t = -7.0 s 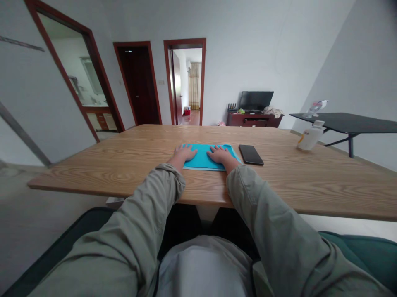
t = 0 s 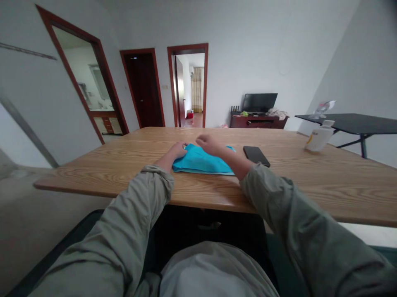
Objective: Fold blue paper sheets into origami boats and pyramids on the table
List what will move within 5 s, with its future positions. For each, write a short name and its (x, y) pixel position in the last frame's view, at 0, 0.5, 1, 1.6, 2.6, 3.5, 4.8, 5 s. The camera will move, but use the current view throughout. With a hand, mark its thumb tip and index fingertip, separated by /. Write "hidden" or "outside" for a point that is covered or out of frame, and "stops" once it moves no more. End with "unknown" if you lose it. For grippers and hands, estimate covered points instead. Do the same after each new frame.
bright blue paper sheet: (203, 161) (203, 158) (205, 160) (205, 159) (203, 147) (202, 134) (207, 140) (208, 139)
left hand: (186, 151)/(189, 146) (188, 149)/(188, 147) (187, 148)/(190, 145) (183, 147)/(181, 147) (178, 134)/(174, 133) (203, 134)/(205, 132) (200, 140)/(201, 137) (199, 141)/(200, 138)
right hand: (195, 145)/(195, 145) (194, 160)/(195, 154) (194, 162)/(193, 156) (207, 156)/(210, 150) (228, 141)/(227, 141) (196, 148)/(193, 144) (218, 142)/(216, 142) (219, 143)/(216, 141)

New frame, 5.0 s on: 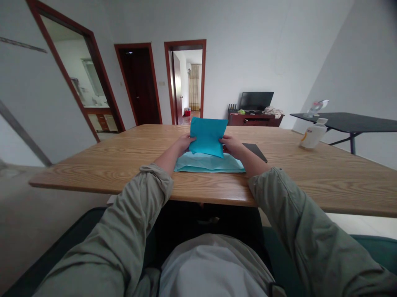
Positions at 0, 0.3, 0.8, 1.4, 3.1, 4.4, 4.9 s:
bright blue paper sheet: (207, 137) (207, 146) (208, 150) (201, 155) (204, 146) (207, 141) (206, 148)
left hand: (198, 138)/(200, 135) (194, 137)/(198, 137) (199, 149)/(202, 143) (203, 152)/(201, 149) (202, 148)/(203, 149) (208, 136)/(204, 135) (195, 137)/(192, 137)
right hand: (218, 141)/(215, 138) (220, 143)/(217, 141) (223, 138)/(218, 141) (201, 155)/(201, 150) (216, 138)/(215, 135) (208, 140)/(208, 134) (222, 142)/(220, 142)

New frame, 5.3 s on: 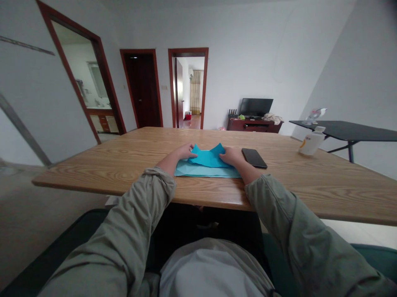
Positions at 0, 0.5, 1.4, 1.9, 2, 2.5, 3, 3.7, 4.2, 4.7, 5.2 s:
left hand: (197, 157)/(196, 151) (196, 156)/(199, 150) (204, 165)/(206, 160) (203, 170)/(208, 163) (201, 172)/(208, 163) (202, 166)/(207, 163) (199, 160)/(201, 157) (199, 163)/(195, 154) (195, 158)/(192, 150) (194, 159)/(190, 154) (192, 154)/(190, 157)
right hand: (220, 155)/(220, 153) (207, 164)/(210, 154) (207, 166)/(208, 155) (212, 170)/(207, 160) (212, 172)/(207, 159) (212, 165)/(208, 160) (218, 161)/(215, 157) (218, 159)/(217, 154) (225, 155)/(225, 150) (224, 157)/(225, 156) (223, 155)/(225, 157)

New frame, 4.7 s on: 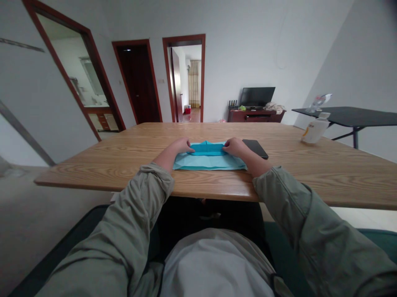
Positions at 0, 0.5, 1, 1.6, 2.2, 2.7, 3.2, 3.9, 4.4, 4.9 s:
bright blue paper sheet: (207, 149) (207, 150) (207, 151) (207, 150) (208, 150) (208, 151) (208, 150) (208, 151) (207, 145) (206, 141)
left hand: (194, 152)/(190, 148) (192, 148)/(189, 151) (195, 151)/(190, 153) (193, 149)/(194, 148) (197, 149)/(197, 148) (196, 150)/(194, 148) (195, 151)/(193, 151) (195, 155)/(192, 151) (195, 147)/(190, 149) (192, 142)/(191, 144)

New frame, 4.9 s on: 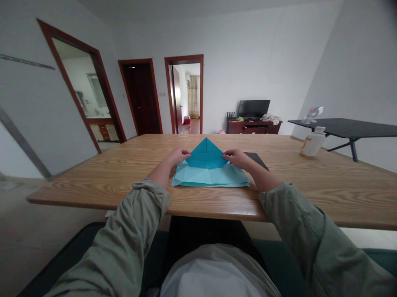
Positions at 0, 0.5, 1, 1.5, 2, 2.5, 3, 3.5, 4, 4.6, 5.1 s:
bright blue paper sheet: (206, 154) (207, 150) (208, 145) (208, 151) (207, 156) (208, 158) (210, 148) (209, 153) (207, 152) (207, 154) (206, 142)
left hand: (192, 156)/(191, 157) (193, 153)/(190, 155) (194, 151)/(192, 151) (192, 154)/(191, 152) (194, 158)/(194, 153) (195, 157)/(194, 153) (193, 150)/(191, 153) (197, 155)/(197, 153) (195, 148)/(196, 148) (201, 146)/(199, 144) (215, 151)/(213, 150)
right hand: (223, 156)/(223, 159) (223, 152)/(222, 154) (225, 149)/(225, 149) (226, 155)/(224, 152) (226, 155)/(225, 153) (224, 157)/(224, 155) (224, 152)/(225, 155) (221, 157)/(221, 155) (220, 154)/(218, 151) (208, 166)/(211, 143) (209, 155)/(207, 142)

